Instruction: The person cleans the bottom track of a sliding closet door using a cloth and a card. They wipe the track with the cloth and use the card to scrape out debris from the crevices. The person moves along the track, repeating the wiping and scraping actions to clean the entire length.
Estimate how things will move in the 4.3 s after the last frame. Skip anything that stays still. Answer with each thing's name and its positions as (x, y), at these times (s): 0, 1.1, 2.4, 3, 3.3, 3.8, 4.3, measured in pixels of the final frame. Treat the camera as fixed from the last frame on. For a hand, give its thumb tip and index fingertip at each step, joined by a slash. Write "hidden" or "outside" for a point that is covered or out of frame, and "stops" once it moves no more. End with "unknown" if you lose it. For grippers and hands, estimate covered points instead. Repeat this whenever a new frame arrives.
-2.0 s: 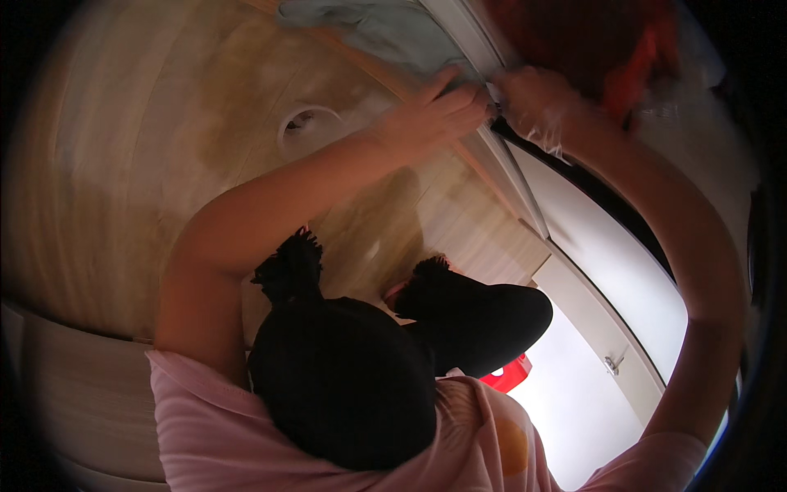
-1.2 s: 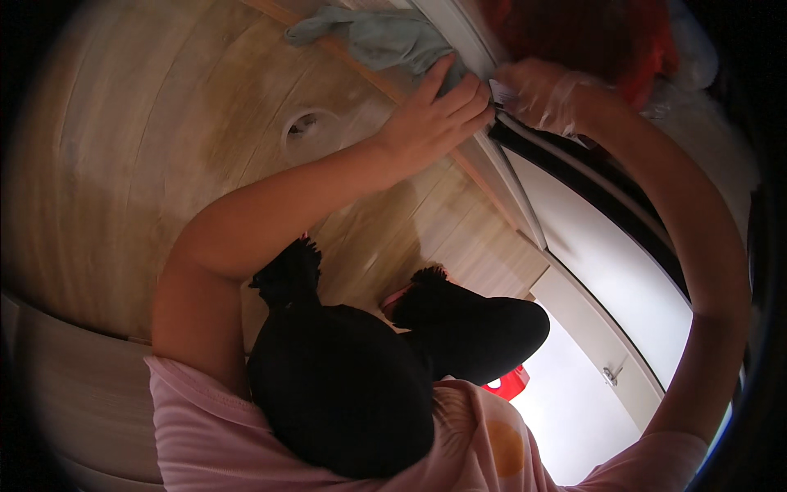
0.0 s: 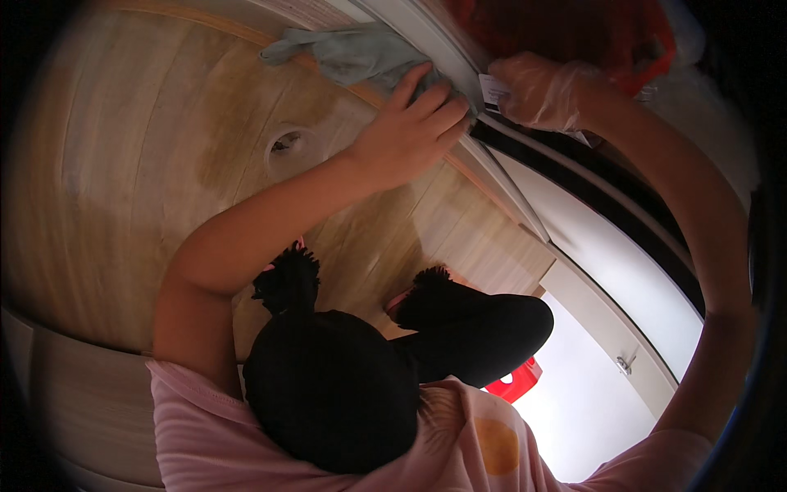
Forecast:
white card with black stripe: (493, 93) (475, 101) (511, 225) (568, 206) (569, 201) (566, 198) (567, 192)
left hand: (438, 132)/(459, 118) (432, 135)/(454, 115) (439, 145)/(467, 118) (433, 131)/(465, 112) (426, 130)/(462, 108) (420, 124)/(459, 105) (414, 124)/(448, 113)
right hand: (501, 104)/(504, 97) (497, 105)/(500, 102) (507, 227)/(504, 205) (566, 194)/(553, 176) (566, 192)/(552, 172) (562, 188)/(549, 171) (562, 181)/(549, 165)

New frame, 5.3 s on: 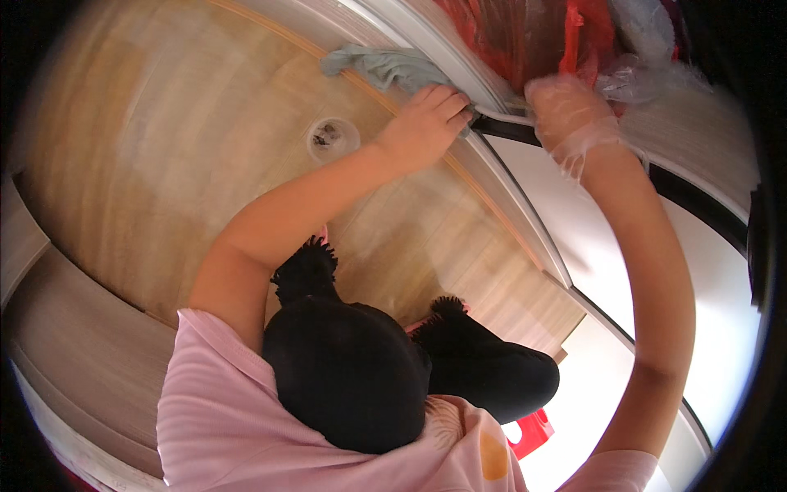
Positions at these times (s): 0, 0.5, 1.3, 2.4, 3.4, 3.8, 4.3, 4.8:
gray-green cloth: (393, 69) (390, 71) (380, 66) (393, 85) (390, 70) (366, 51) (404, 55) (404, 60)
white card with black stripe: (540, 152) (531, 144) (486, 66) (497, 122) (468, 111) (452, 79) (441, 69) (441, 74)
left hand: (452, 129)/(464, 114) (468, 139)/(466, 122) (459, 123)/(467, 118) (460, 135)/(465, 119) (436, 117)/(437, 102) (426, 86)/(428, 76) (418, 84)/(413, 61) (392, 67)/(389, 43)
right hand: (539, 112)/(535, 105) (546, 163)/(555, 149) (514, 109)/(507, 96) (510, 138)/(517, 137) (478, 123)/(483, 129) (470, 91)/(471, 93) (467, 79)/(463, 78) (462, 86)/(454, 85)

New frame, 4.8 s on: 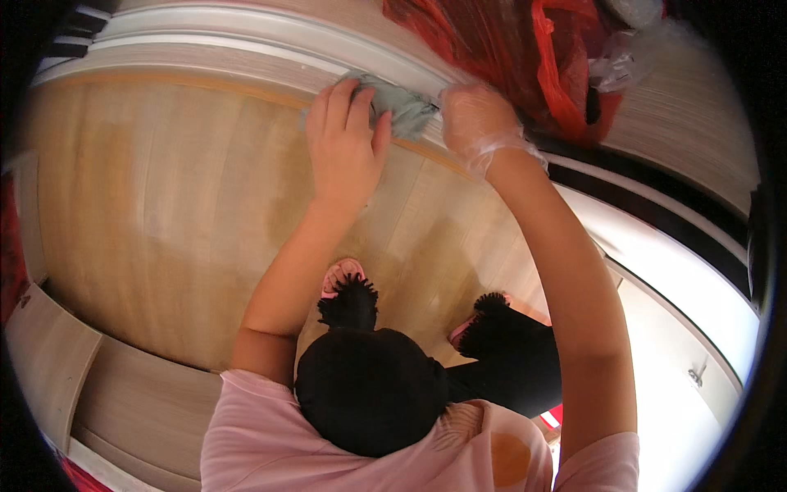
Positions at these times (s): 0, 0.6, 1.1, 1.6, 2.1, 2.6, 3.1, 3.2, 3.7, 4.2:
gray-green cloth: (393, 106) (373, 98) (358, 96) (339, 86) (328, 140) (326, 188) (323, 203) (316, 192) (329, 66) (393, 92)
white card with black stripe: (435, 103) (397, 87) (379, 101) (361, 117) (342, 134) (436, 152) (386, 196) (389, 196) (401, 115) (486, 249)
left hand: (384, 116)/(373, 93) (358, 114)/(354, 89) (350, 110)/(348, 78) (349, 100)/(329, 61) (321, 130)/(321, 103) (287, 154)/(296, 152) (288, 153)/(299, 150) (281, 143)/(291, 137) (330, 83)/(325, 54) (388, 117)/(400, 98)
right hand: (459, 113)/(452, 110) (420, 99)/(416, 96) (383, 84)/(381, 81) (359, 91)/(357, 81) (350, 146)/(350, 134) (416, 152)/(412, 133) (379, 230)/(345, 195) (383, 221)/(357, 189) (382, 122)/(378, 107) (470, 249)/(464, 235)

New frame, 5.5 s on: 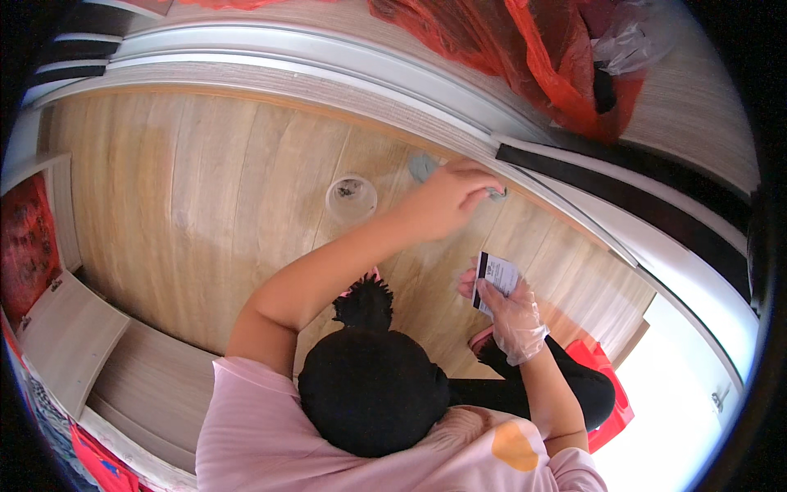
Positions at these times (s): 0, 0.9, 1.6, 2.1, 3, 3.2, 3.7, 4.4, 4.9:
gray-green cloth: (428, 170) (381, 194) (370, 242) (387, 250) (417, 117) (417, 118) (423, 125) stops
white card with black stripe: (496, 280) (493, 231) (460, 223) (511, 250) (492, 125) (480, 127) (492, 137) (494, 130) (501, 117)
left hand: (475, 191)/(489, 178) (343, 213)/(321, 193) (350, 247)/(350, 187) (331, 280)/(315, 287) (386, 95)/(374, 71) (390, 98)/(380, 73) (401, 109)/(393, 82) (407, 121)/(396, 93) (406, 119)/(398, 90)
right hand: (481, 278)/(477, 263) (470, 219)/(476, 192) (436, 255)/(430, 222) (482, 237)/(496, 207) (500, 143)/(499, 123) (494, 157)/(492, 136) (502, 156)/(507, 149) (516, 145)/(514, 142) (522, 119)/(525, 114)

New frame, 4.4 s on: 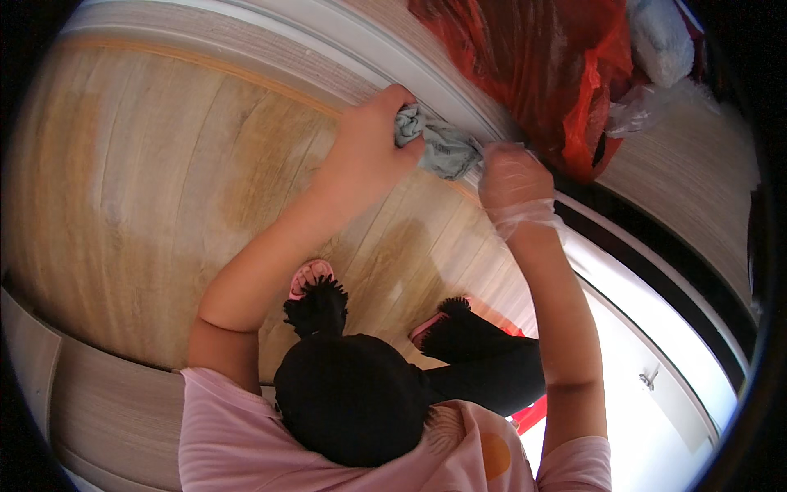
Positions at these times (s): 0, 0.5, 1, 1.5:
gray-green cloth: (440, 145) (440, 142) (435, 144) (467, 151)
white card with black stripe: (481, 150) (487, 138) (502, 160) (516, 153)
left hand: (419, 133)/(412, 101) (419, 131)/(413, 98) (422, 132)/(417, 103) (449, 190)/(460, 171)
right hand: (500, 167)/(496, 163) (510, 146)/(509, 139) (520, 162)/(520, 162) (529, 163)/(533, 162)

